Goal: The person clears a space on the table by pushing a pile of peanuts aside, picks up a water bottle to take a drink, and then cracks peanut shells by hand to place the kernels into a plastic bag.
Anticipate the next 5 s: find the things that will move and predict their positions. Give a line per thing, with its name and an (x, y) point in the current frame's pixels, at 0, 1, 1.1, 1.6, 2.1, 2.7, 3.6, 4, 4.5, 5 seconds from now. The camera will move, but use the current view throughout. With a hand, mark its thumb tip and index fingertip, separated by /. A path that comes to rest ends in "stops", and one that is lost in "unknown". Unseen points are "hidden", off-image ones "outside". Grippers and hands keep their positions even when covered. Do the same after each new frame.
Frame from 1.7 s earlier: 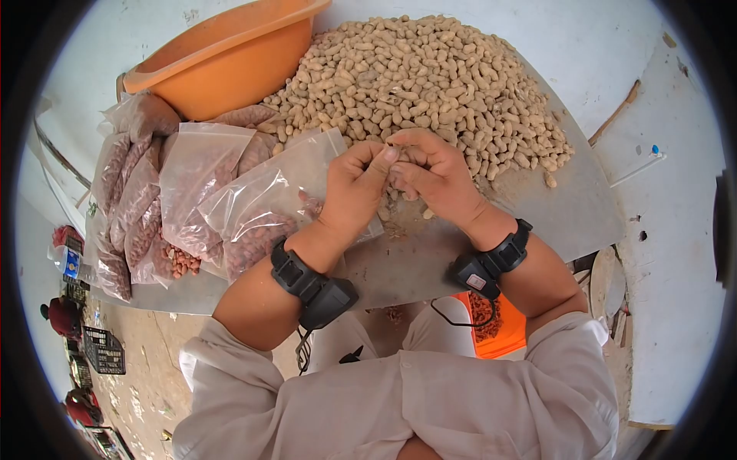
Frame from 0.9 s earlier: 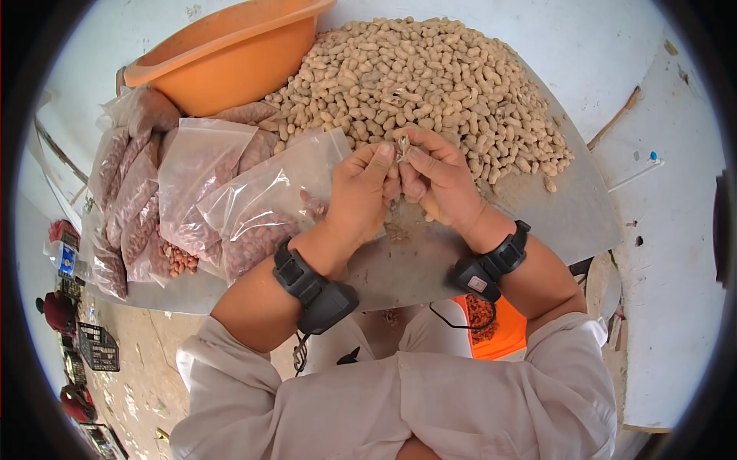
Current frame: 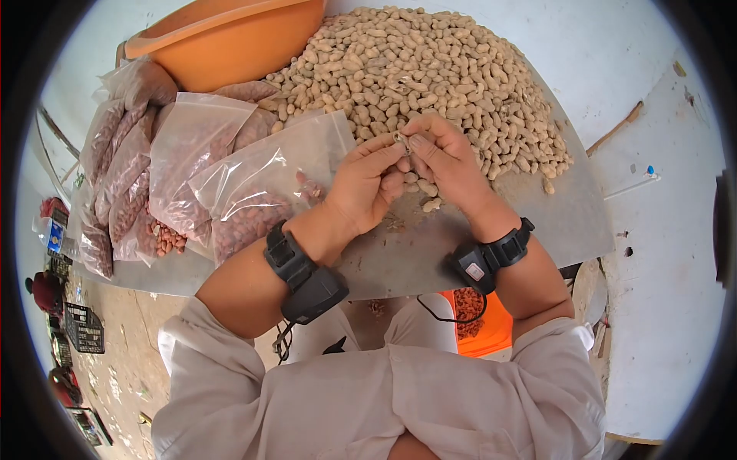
peanut in shell: (400, 138) (400, 154) (399, 155) (413, 144) (434, 126) (397, 156) (399, 140) (395, 139) (388, 156) (393, 164)
left hand: (396, 143)/(403, 149) (400, 155)/(399, 152) (402, 157)/(399, 153) (412, 153)/(406, 152) (408, 173)/(430, 151) (393, 145)/(408, 155) (392, 133)/(397, 149) (381, 127)/(391, 146) (381, 136)/(397, 144) (383, 142)/(400, 151)
right hand: (412, 143)/(405, 134) (405, 152)/(398, 146) (408, 146)/(403, 146) (425, 125)/(410, 133) (449, 116)/(437, 122) (403, 155)/(397, 140) (403, 153)/(404, 138) (411, 141)/(410, 136) (401, 169)/(401, 163) (394, 181)/(395, 162)

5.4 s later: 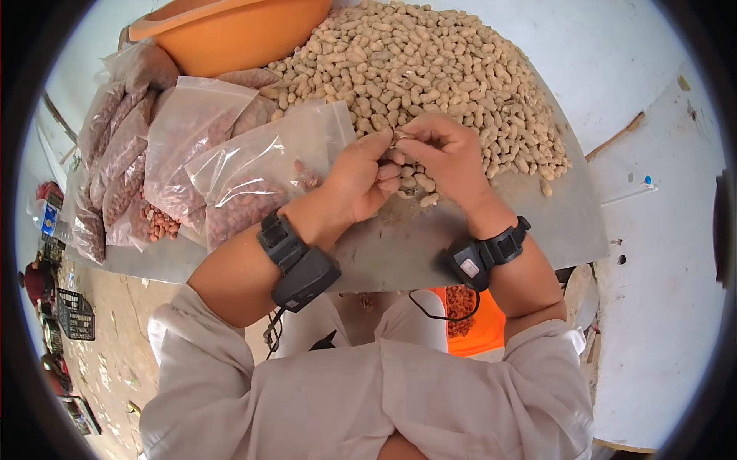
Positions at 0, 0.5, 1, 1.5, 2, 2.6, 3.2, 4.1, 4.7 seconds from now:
peanut in shell: (397, 137) (401, 136) (409, 138) (409, 139) (390, 151) (387, 150) (389, 164) hidden hidden
left hand: (389, 132)/(403, 141) (407, 134)/(407, 141) (415, 138)/(414, 141) (413, 135)/(414, 141) (380, 126)/(401, 141) (377, 123)/(401, 140) (380, 118)/(415, 138) (373, 118)/(398, 128) (407, 138)/(412, 133)
right hand: (404, 147)/(408, 135) (411, 131)/(402, 135) (419, 132)/(407, 135) (426, 126)/(415, 132) (407, 143)/(394, 132) (409, 151)/(405, 141) (403, 161)/(397, 152) (433, 186)/(436, 177) (420, 133)/(407, 122)

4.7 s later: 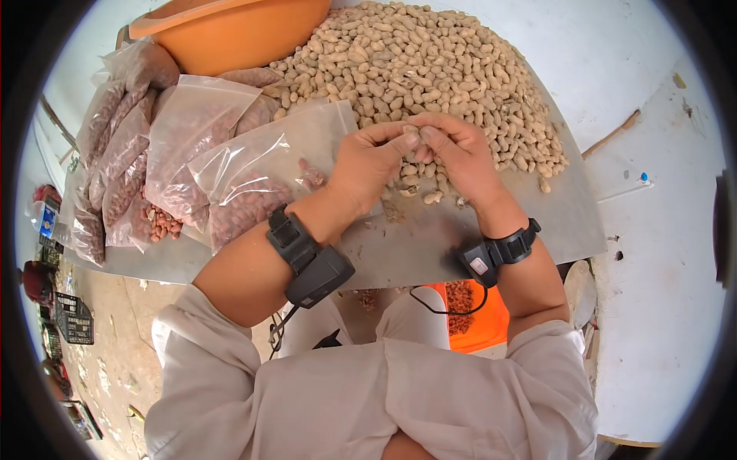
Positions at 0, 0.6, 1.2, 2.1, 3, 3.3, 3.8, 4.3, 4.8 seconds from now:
peanut in shell: (412, 132) (416, 144) (419, 140) (421, 133) (407, 145) (405, 147) (407, 146) (417, 140) (415, 143)
left hand: (412, 136)/(416, 131) (421, 148)/(423, 152) (415, 139)/(418, 150) (414, 131)/(424, 143) (394, 130)/(407, 146) (392, 128)/(408, 142) (389, 124)/(410, 149) (411, 138)/(420, 150) (409, 148)/(417, 152)
right hand: (425, 132)/(412, 120) (419, 148)/(406, 133) (420, 151)/(409, 135) (429, 138)/(417, 123) (419, 146)/(409, 131) (414, 154)/(417, 144) (418, 148)/(417, 142) (429, 139)/(422, 135) (428, 136)/(418, 137)

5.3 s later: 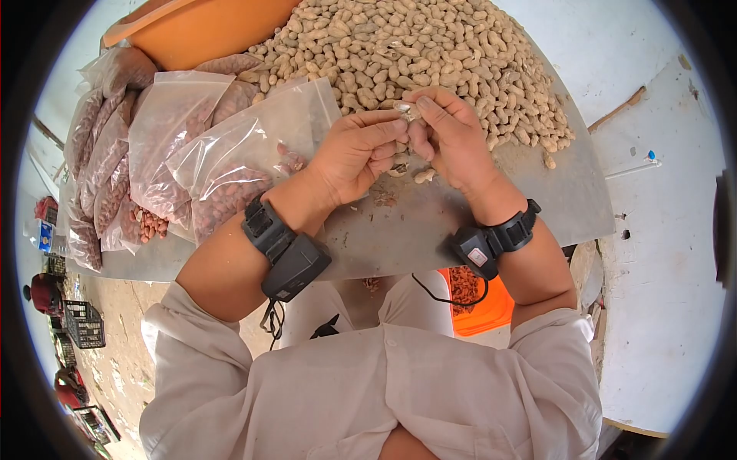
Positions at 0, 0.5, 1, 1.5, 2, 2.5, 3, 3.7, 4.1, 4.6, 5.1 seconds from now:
peanut in shell: (408, 112) (378, 90) (393, 101) (399, 110) (414, 95) (422, 94) (401, 101) (398, 104) (400, 103) (402, 106) (396, 112)
left hand: (401, 122)/(408, 118) (376, 100)/(374, 107) (391, 109)/(389, 121) (377, 99)/(398, 117) (314, 87)/(384, 89) (364, 99)/(389, 100) (397, 112)/(407, 112) (399, 111)/(405, 123) (400, 113)/(410, 120) (413, 119)/(417, 134) (401, 124)/(405, 127)
right hand: (422, 100)/(406, 104) (506, 76)/(418, 63) (512, 77)/(425, 56) (416, 115)/(413, 98) (429, 99)/(416, 85) (435, 94)/(418, 81) (414, 116)/(404, 93) (411, 122)/(404, 95) (414, 114)/(403, 94) (418, 107)/(397, 95) (412, 114)/(396, 97)

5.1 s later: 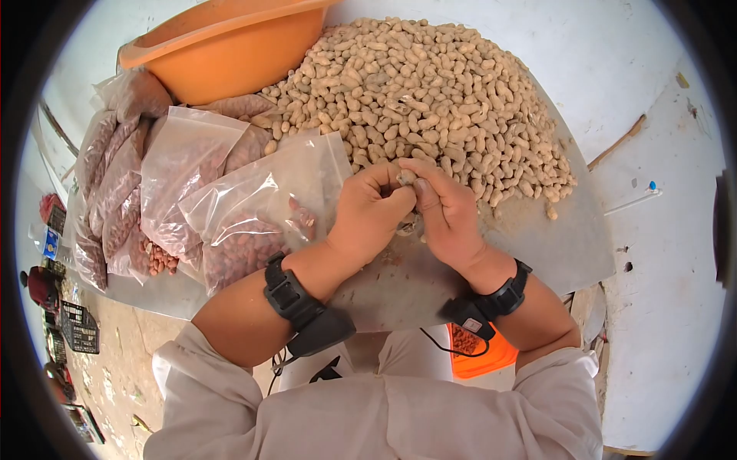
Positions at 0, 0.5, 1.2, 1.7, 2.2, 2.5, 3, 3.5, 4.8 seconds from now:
peanut in shell: (405, 178) (412, 173) (397, 170) (409, 171) (407, 189) (415, 164) (560, 264) (549, 324) hidden
handful of red peanut kernels: hidden hidden hidden hidden (390, 198) (382, 195) (374, 187) (376, 196) (354, 177)
left hand: (410, 190)/(413, 193) (414, 185)/(422, 184) (395, 170)/(402, 179) (403, 173)/(409, 185) (393, 176)/(397, 183) (377, 162)/(407, 171) (361, 153)/(398, 159) (380, 160)/(406, 168) (344, 137)/(378, 144)
right hand: (421, 182)/(406, 163) (426, 166)/(409, 160) (411, 186)/(405, 175) (422, 175)/(412, 173) (414, 193)/(405, 176) (430, 171)/(423, 162) (569, 264)/(562, 256) (550, 328)/(548, 319) (556, 120)/(460, 86)

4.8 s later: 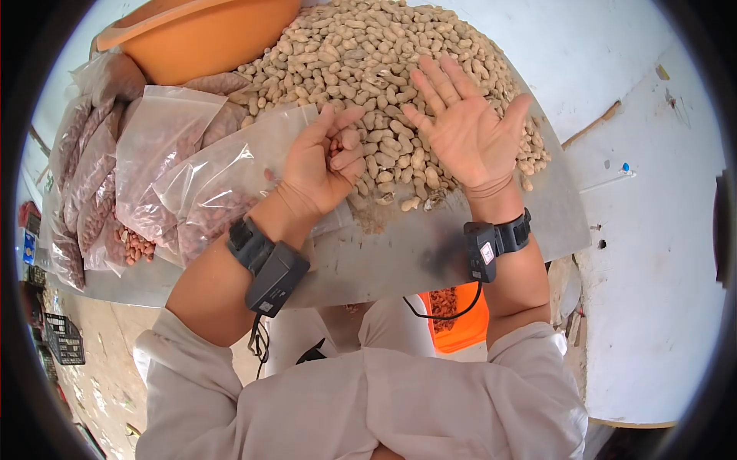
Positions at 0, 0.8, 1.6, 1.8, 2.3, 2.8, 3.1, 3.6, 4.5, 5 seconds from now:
handful of red peanut kernels: (335, 146) (345, 158) hidden hidden hidden hidden hidden hidden hidden hidden
left hand: (325, 106)/(360, 112) (346, 117)/(371, 120) (389, 144)/(398, 134) (388, 140)/(397, 132) (375, 130)/(386, 124) (370, 126)/(380, 119) (373, 125)/(374, 116) (383, 131)/(386, 130) (384, 140)/(387, 145) (380, 127)/(388, 142)
right hand: (535, 92)/(442, 58) (419, 115)/(436, 71) (426, 157)/(419, 147) (424, 139)/(415, 117) (410, 142)/(399, 130) (388, 148)/(388, 137) (394, 138)/(397, 127) (387, 140)/(385, 127) (379, 143)/(363, 128) (384, 146)/(373, 128)

